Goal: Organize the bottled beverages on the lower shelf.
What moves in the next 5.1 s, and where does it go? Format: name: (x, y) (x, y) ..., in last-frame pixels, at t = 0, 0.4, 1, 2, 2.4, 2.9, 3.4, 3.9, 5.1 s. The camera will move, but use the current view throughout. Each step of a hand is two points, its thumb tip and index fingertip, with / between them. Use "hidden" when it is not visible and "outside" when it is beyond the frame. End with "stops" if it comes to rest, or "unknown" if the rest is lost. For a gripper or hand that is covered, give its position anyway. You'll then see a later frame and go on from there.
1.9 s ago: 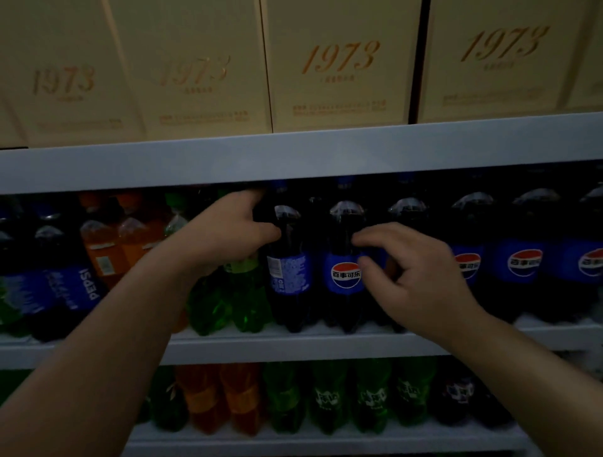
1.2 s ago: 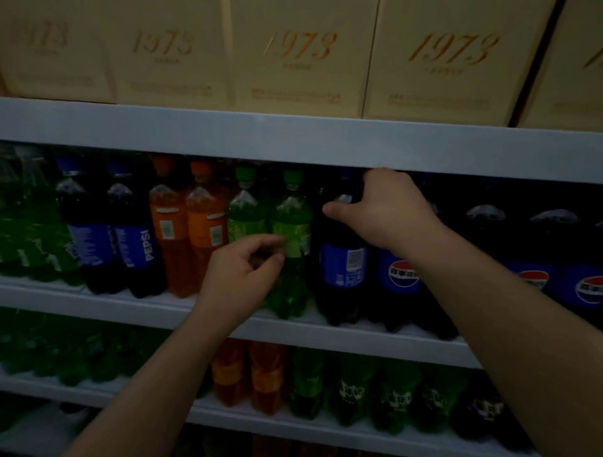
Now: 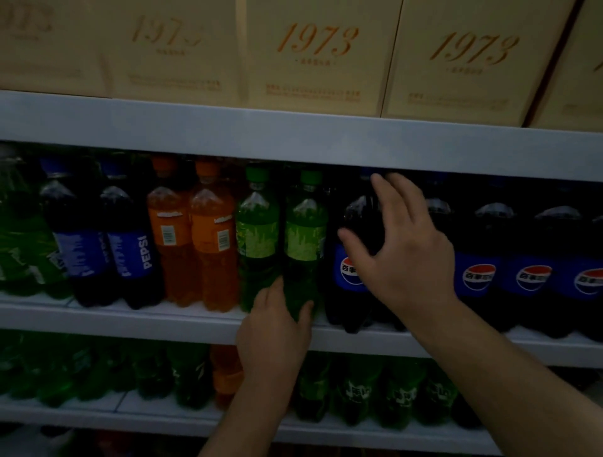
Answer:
green Mirinda bottle: (304, 247) (311, 249) (309, 248) (304, 243) (281, 244) stops
green Mirinda bottle: (257, 242) (257, 242) (257, 242) (257, 242) (257, 242) (256, 238) (250, 235) (243, 234) (229, 235)
left hand: (310, 297)/(278, 270) (318, 308)/(287, 275) (322, 304)/(285, 272) (326, 309)/(292, 293) (222, 298)/(205, 289) (169, 190)/(170, 172) (209, 181)/(214, 180) (222, 187)/(216, 179) (229, 209)/(218, 193)
right hand: (342, 226)/(380, 172) (332, 270)/(362, 211) (328, 298)/(362, 238) (288, 195)/(312, 182) (269, 216)/(292, 186) (247, 198)/(258, 191) (249, 190)/(263, 170) (246, 191)/(262, 175) (256, 171)/(270, 163)

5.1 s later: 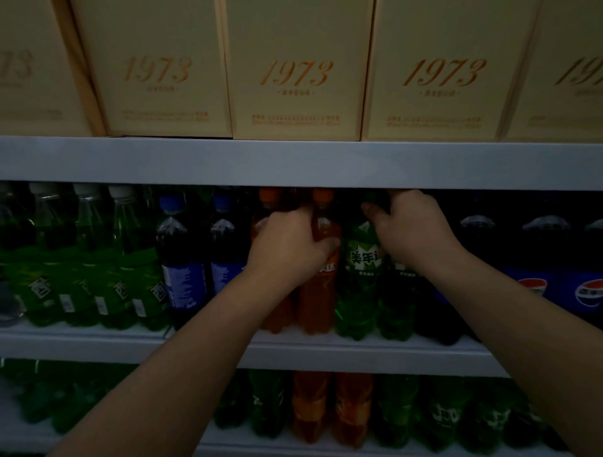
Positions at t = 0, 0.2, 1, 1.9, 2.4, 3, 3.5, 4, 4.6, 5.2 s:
green Mirinda bottle: (361, 264) (361, 266) (350, 271) stops
orange Mirinda bottle: (321, 264) (317, 264) (309, 275) (309, 275) (309, 275) (305, 266) (313, 266) (314, 264) stops
orange Mirinda bottle: (274, 273) (274, 273) (266, 263) (267, 262) (273, 263) stops
left hand: (338, 236)/(320, 221) (328, 243)/(318, 214) (237, 224)/(214, 200) (234, 237)/(221, 204) (240, 249)/(223, 215) (247, 229)/(228, 209) (235, 223)/(223, 222) (241, 228)/(223, 218) (185, 293)/(152, 280) (205, 327)/(170, 306)
right hand: (363, 198)/(370, 189) (369, 213)/(377, 201) (231, 213)/(254, 212) (253, 214)/(261, 213) (263, 204)/(272, 209) (312, 209)/(310, 188) (311, 201)/(315, 215) (315, 201)/(322, 216) (242, 267)/(233, 251) (156, 203)/(170, 210)

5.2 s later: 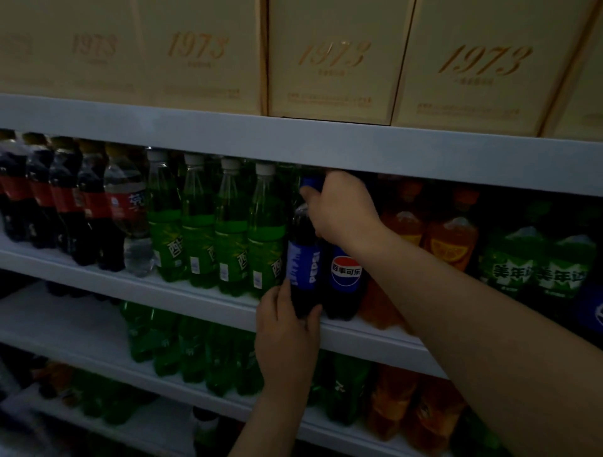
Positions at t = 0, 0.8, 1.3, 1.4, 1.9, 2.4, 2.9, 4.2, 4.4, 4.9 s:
green soda bottle with white cap: (232, 229) (232, 229) (232, 229) (232, 229) (232, 229) (229, 231) (229, 226) (164, 221) stops
left hand: (317, 307)/(288, 282) (308, 307)/(288, 281) (321, 308)/(286, 279) (321, 308)/(287, 280) (256, 292)/(244, 279) (242, 187)/(220, 180) (240, 185)/(233, 191) (141, 173)/(140, 167) (160, 176)/(153, 169) (164, 176)/(158, 171)
right hand: (300, 183)/(315, 192) (308, 187)/(309, 171) (300, 181)/(316, 184) (303, 183)/(320, 177) (260, 183)/(263, 187) (246, 181)/(269, 183) (244, 182)/(257, 182) (171, 178)/(175, 167) (184, 174)/(183, 173) (176, 172)/(181, 169)

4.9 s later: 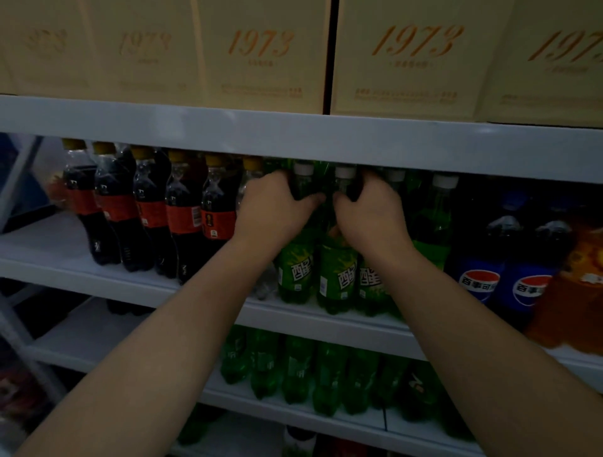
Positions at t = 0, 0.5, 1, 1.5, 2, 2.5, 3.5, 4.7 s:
clear Fanta bottle with red label: (256, 240) (256, 240) (256, 240) (256, 240) (255, 228) (256, 229) (262, 228) (261, 225)
left hand: (319, 193)/(300, 185) (311, 193)/(309, 190) (310, 192)/(303, 181) (246, 247)/(240, 231) (273, 285)/(242, 268) (277, 288)/(250, 272) (273, 287)/(247, 266) (239, 275)/(213, 268)
right hand: (337, 187)/(337, 183) (337, 188)/(348, 174) (337, 175)/(348, 166) (341, 189)/(349, 180) (250, 172)/(247, 166) (242, 167)/(251, 179) (423, 301)/(425, 293) (286, 310)/(282, 316)

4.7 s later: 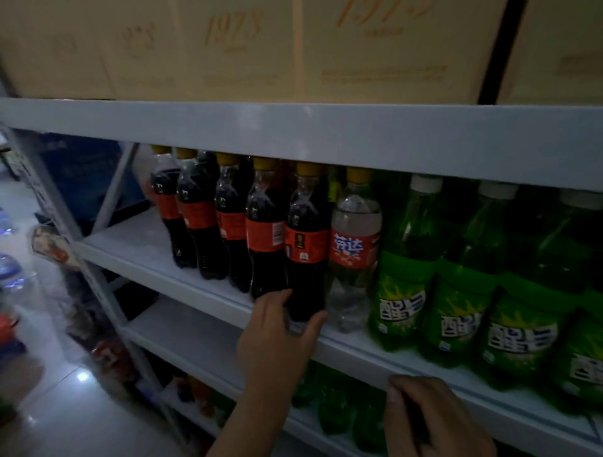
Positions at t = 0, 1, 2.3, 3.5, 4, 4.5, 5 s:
Coca-Cola bottle with yellow cap: (267, 235) (267, 235) (244, 231) (219, 228) (241, 229) (184, 221) (184, 221)
left hand: (322, 310)/(291, 294) (273, 315)/(286, 301) (275, 291)/(253, 264) (271, 299)/(251, 267) (273, 296)/(258, 269) (214, 268)/(209, 258) (225, 281)/(229, 256)
right hand: (389, 380)/(382, 387) (277, 182)/(300, 184) (247, 185)/(250, 176) (237, 171)/(257, 190) (287, 179)/(311, 179) (220, 202)/(236, 187) (201, 165)/(227, 167)

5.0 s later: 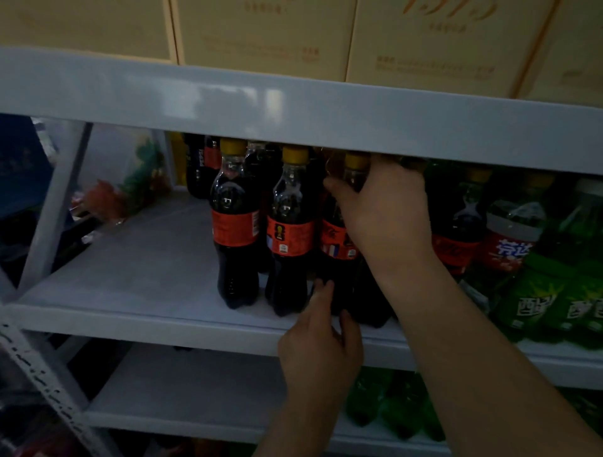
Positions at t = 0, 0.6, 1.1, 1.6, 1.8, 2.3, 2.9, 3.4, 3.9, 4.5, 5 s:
left hand: (350, 312)/(336, 281) (298, 288)/(260, 253) (310, 287)/(273, 266) (293, 291)/(267, 260) (268, 287)/(252, 268) (254, 263)/(222, 231) (257, 275)/(232, 234) (256, 279)/(236, 241) (244, 274)/(241, 247) (341, 418)/(337, 399) (393, 414)/(369, 367)
right hand: (328, 170)/(354, 172) (346, 175)/(346, 158) (366, 182)/(368, 165) (274, 168)/(289, 164) (281, 171)/(288, 166) (277, 174)/(282, 178) (270, 180)/(274, 179) (323, 342)/(330, 309) (312, 359)/(316, 320) outside (438, 379)/(440, 369)

